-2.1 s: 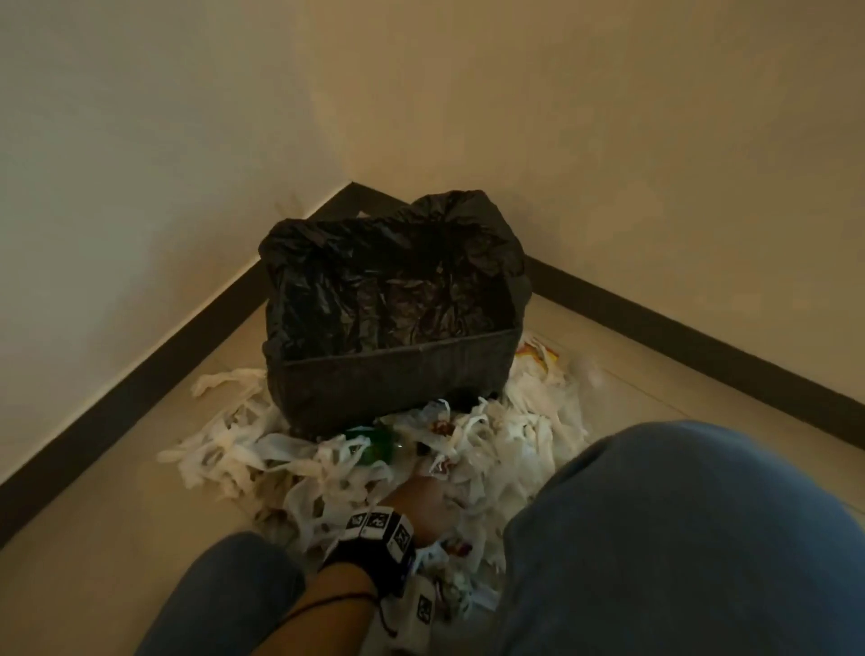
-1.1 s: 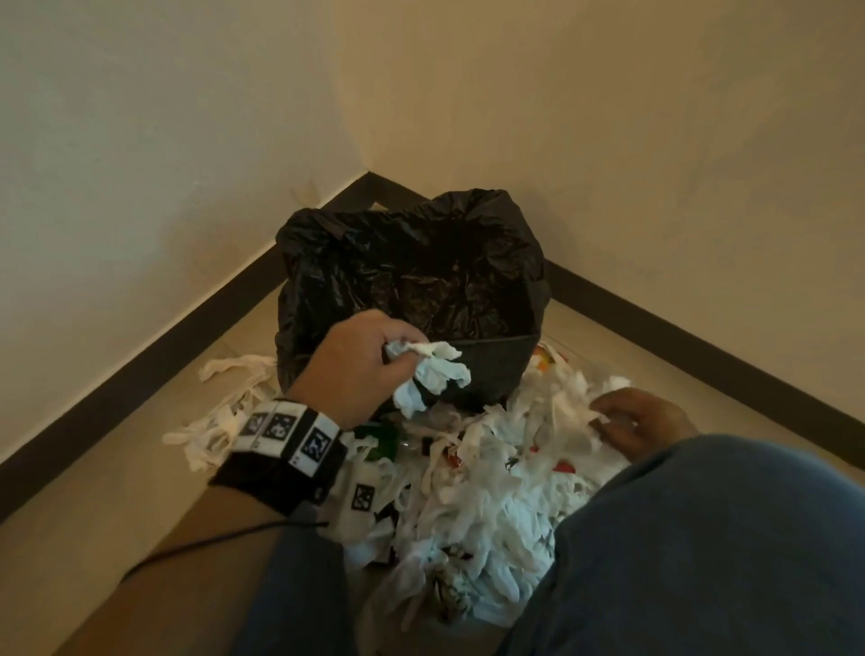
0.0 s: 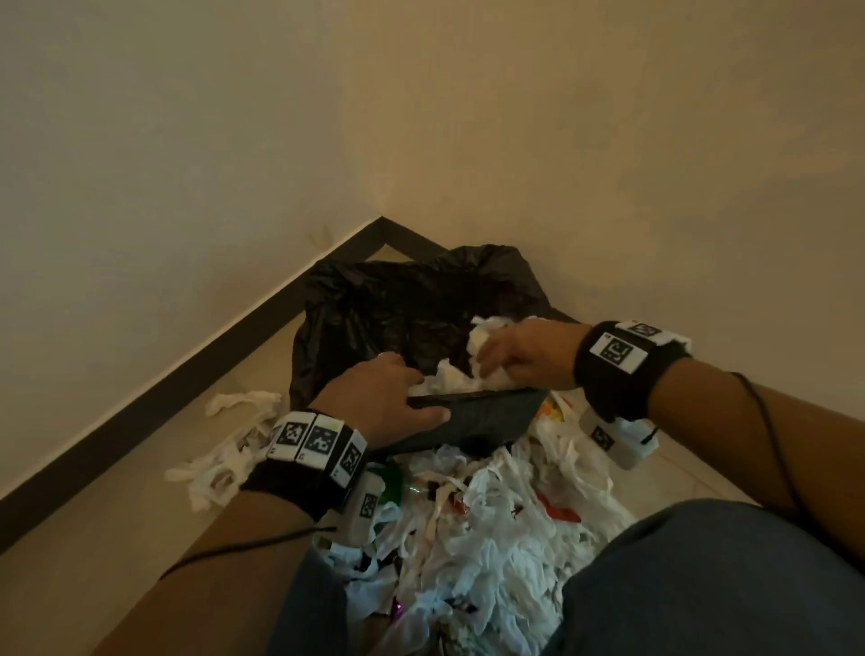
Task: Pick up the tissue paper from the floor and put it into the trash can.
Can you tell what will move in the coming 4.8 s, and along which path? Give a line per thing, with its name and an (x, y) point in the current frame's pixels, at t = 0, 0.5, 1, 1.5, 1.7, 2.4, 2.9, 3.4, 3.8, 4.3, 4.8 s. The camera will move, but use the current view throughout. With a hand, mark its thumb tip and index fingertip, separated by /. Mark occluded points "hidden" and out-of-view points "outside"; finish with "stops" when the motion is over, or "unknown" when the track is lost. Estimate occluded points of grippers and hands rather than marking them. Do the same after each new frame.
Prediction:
small crumpled white tissue: (439, 381) (391, 374) (391, 374) (391, 374) (391, 374) (391, 374) (391, 374) (391, 374) hidden hidden hidden
wad of white tissue strips: (488, 345) (472, 364) (472, 364) (472, 364) (472, 364) (472, 364) (472, 364) hidden hidden hidden hidden
large white tissue piece: hidden hidden hidden (500, 503) (502, 520) (520, 549) (511, 539) (523, 389) (440, 292) (413, 355) (399, 362)
translucent plastic with tissue: hidden hidden hidden (603, 450) (603, 450) (598, 484) (600, 481) (618, 432) (558, 306) (477, 328) (466, 348)
left hand: (449, 411)/(422, 380) (450, 412)/(446, 414) (493, 570)/(494, 554) (476, 530)/(478, 524) (500, 572)/(491, 500) (504, 606)/(513, 578) (489, 561)/(499, 523) (486, 398)/(512, 387) (412, 326)/(419, 321) (408, 375)/(408, 385) (506, 419)/(453, 423)
right hand: (511, 369)/(491, 378) (558, 316)/(544, 322) (589, 400)/(577, 396) (601, 519)/(593, 496) (610, 490)/(608, 455) (610, 537)/(608, 507) (620, 503)/(631, 495) (670, 434)/(648, 429) (613, 304)/(575, 309) (486, 369)/(483, 371) (513, 363)/(495, 364)

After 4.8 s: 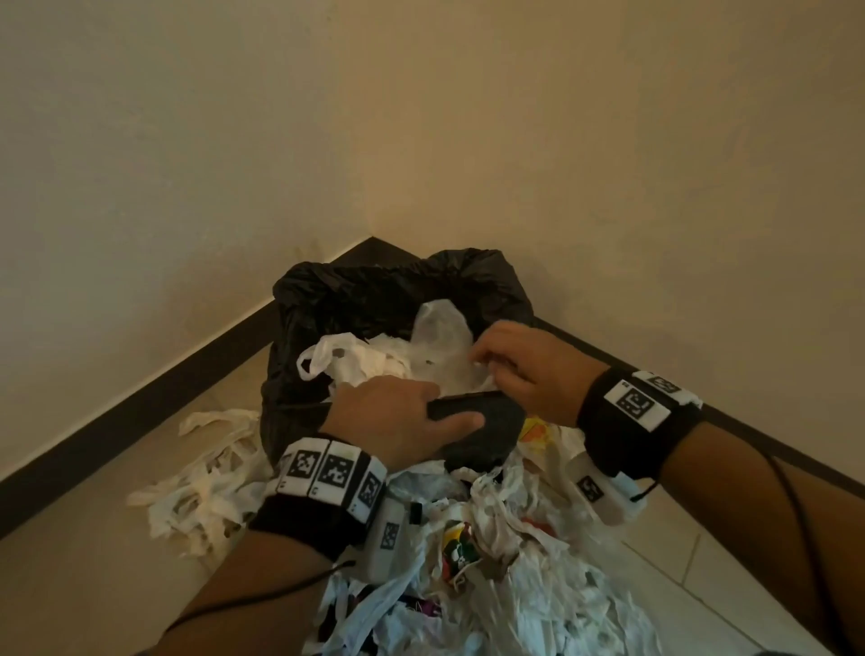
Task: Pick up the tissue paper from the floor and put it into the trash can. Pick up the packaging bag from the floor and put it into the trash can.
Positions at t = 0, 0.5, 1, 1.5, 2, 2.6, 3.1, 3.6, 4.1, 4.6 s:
bunch of long white tissue strips: hidden hidden hidden hidden hidden hidden hidden (505, 614) (506, 615) (514, 508)
crumpled white tissue clump: hidden hidden hidden hidden hidden hidden hidden hidden (612, 519) (609, 420)
left hand: (483, 416)/(428, 426) (420, 446)/(417, 450) (428, 466)/(426, 479) (430, 477)/(426, 496) (433, 484)/(427, 500) (452, 562)/(446, 548) (443, 597)/(451, 567) outside/(472, 587) outside (472, 508)/(492, 495)
right hand: (492, 358)/(472, 360) (561, 490)/(542, 458) (529, 513)/(521, 454) (537, 494)/(537, 468) (511, 488)/(513, 447) (518, 502)/(513, 440) (535, 535)/(533, 503) (600, 462)/(585, 442) (624, 577)/(621, 551) (637, 479)/(633, 464)

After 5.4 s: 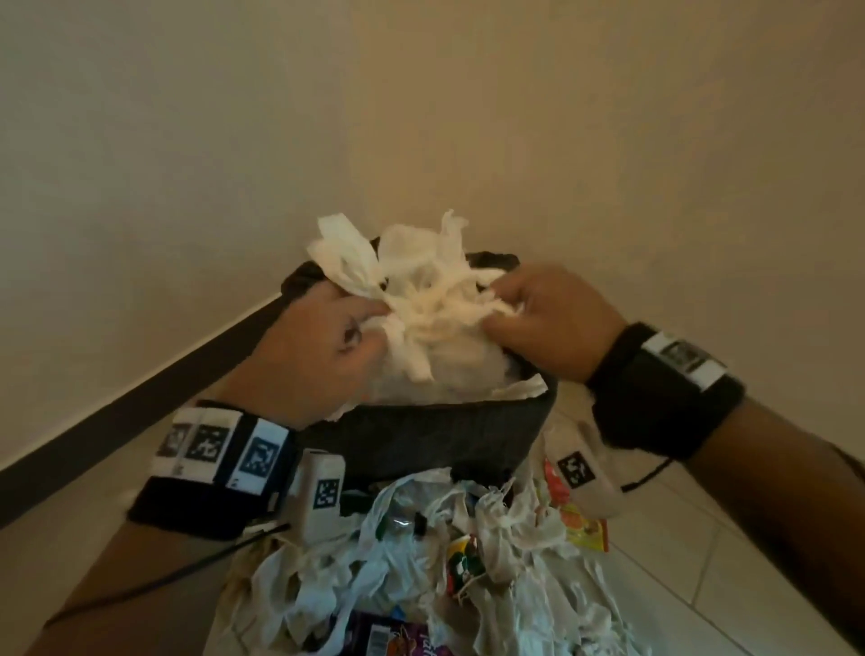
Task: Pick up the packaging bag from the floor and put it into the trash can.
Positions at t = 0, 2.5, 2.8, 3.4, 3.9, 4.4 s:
bunch of long white tissue strips: (362, 271) (382, 352) (382, 352) hidden hidden hidden
crumpled white tissue clump: (446, 287) (474, 354) (474, 354) hidden hidden hidden
brownish crumpled tissue ball: hidden hidden outside (458, 333) (402, 377) hidden
twisted white tissue bunch: hidden outside (523, 623) (602, 346) (449, 344) (443, 349)
left hand: (388, 321)/(398, 307) outside outside (476, 393)/(457, 295) (409, 384)/(416, 371) (440, 429)/(444, 413)
right hand: (481, 318)/(492, 332) outside/(510, 617) (552, 633)/(534, 608) (608, 347)/(598, 318) (465, 383)/(479, 391) (463, 424)/(466, 393)

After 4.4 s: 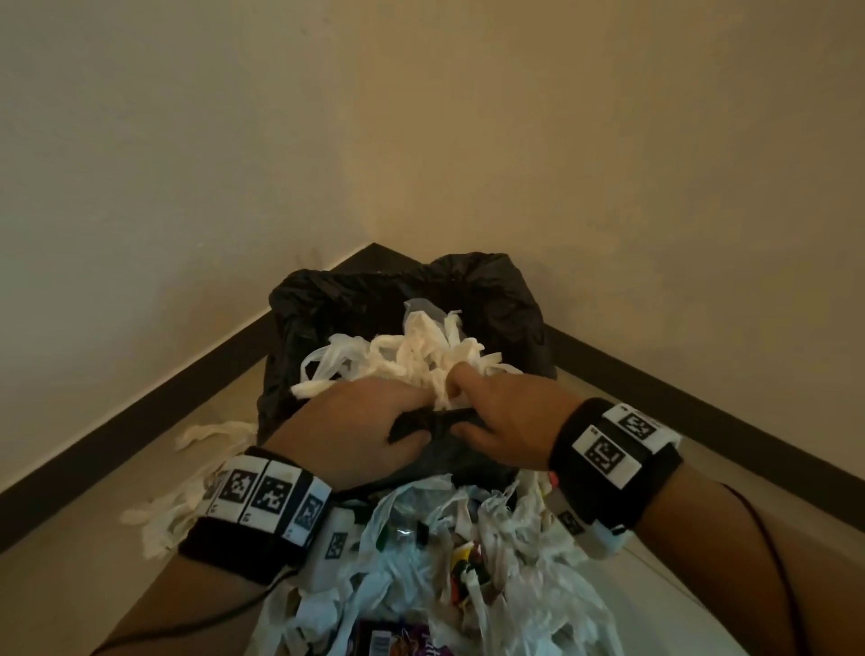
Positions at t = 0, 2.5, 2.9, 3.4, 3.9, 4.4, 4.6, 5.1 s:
torn white tissue bunch: hidden (505, 606) (503, 611) (500, 531) (496, 427) (414, 340) (418, 358) (421, 351)
orange and yellow wrapper: hidden (548, 511) (545, 518) (527, 586) (584, 373) (438, 388) (424, 403) (437, 397)
right hand: (455, 427)/(458, 395) (561, 505)/(567, 490) (549, 540)/(557, 518) (559, 606)/(537, 575) (581, 404)/(580, 388) (473, 379)/(470, 372) (438, 391)/(478, 400) (459, 384)/(463, 392)

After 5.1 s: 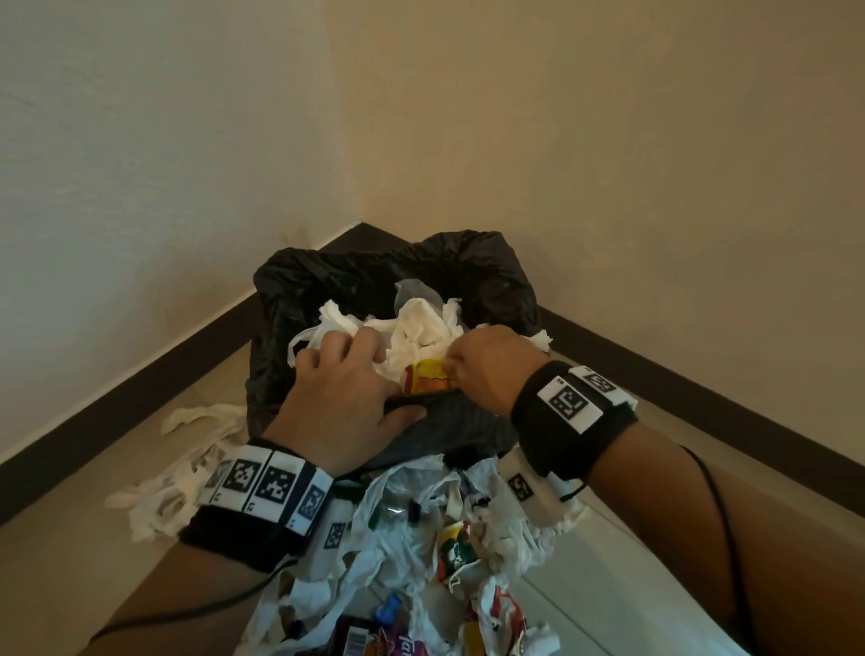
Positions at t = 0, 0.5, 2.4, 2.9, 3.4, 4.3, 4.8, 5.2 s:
orange and yellow wrapper: (428, 377) (431, 387) (401, 390) stops
red snack wrapper with tissue: (501, 618) (501, 618) (501, 618) (501, 618) outside outside (525, 655) (522, 655)
small red packet with tissue: hidden hidden (524, 491) (529, 490) (527, 497) (518, 526) (553, 583) (548, 621)
left hand: (423, 410)/(389, 413) (361, 362)/(380, 360) unknown
right hand: (451, 363)/(455, 372) (464, 381)/(471, 398) (541, 563)/(522, 550) unknown

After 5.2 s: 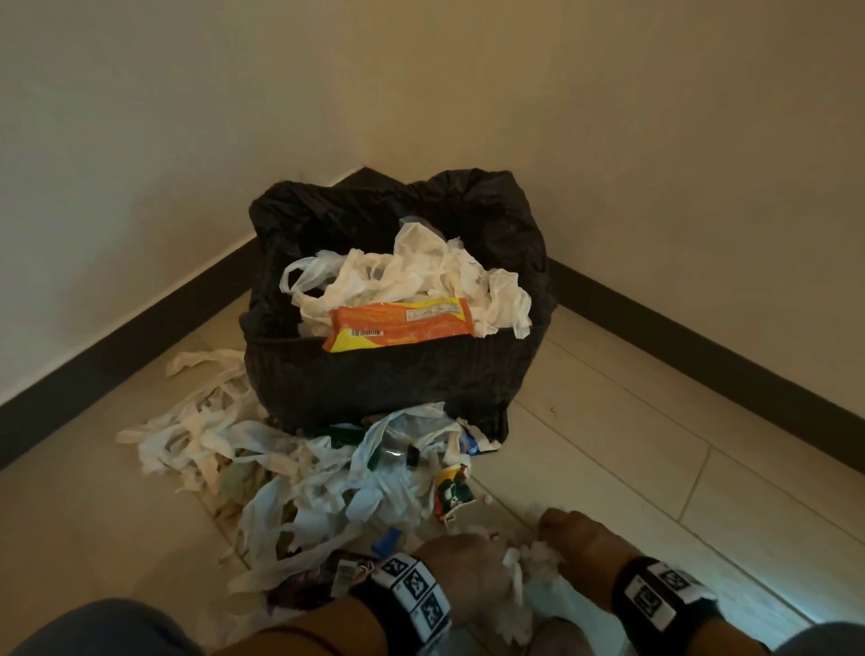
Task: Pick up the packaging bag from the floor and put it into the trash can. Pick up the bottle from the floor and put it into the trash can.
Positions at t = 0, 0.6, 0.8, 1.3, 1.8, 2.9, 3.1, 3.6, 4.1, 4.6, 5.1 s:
red snack wrapper with tissue: (512, 582) (388, 172) (372, 200) (382, 298) (389, 305) (385, 288) (385, 288) (385, 288) (385, 288) (385, 288) hidden
small red packet with tissue: (539, 557) (527, 239) (455, 259) (431, 302) (437, 304) (442, 299) stops
purple snack bag: (328, 579) (328, 579) (328, 579) (328, 579) (328, 579) (328, 579) (328, 579) (384, 624) (395, 607) (329, 384) (327, 248)
white tissue scrap: hidden (490, 531) (490, 531) (490, 531) (490, 531) (490, 531) (490, 531) (467, 534) (514, 536) (485, 408) (430, 173)
left hand: (510, 580)/(502, 573) (359, 189)/(373, 114) (332, 215)/(345, 194) (365, 304)/(367, 308) (372, 300)/(379, 265) (445, 500)/(426, 508) (423, 536)/(421, 529) (437, 580)/(445, 546) (420, 583)/(425, 573) (466, 444)/(445, 418) (316, 223)/(299, 194)
right hand: (558, 557)/(533, 528) (514, 251)/(520, 236) (473, 262)/(473, 250) (441, 306)/(439, 303) (476, 287)/(462, 276) (558, 459)/(564, 466) (563, 465)/(562, 455) (504, 555)/(484, 543) (489, 601)/(483, 585) (495, 467)/(487, 459) (444, 248)/(436, 238)

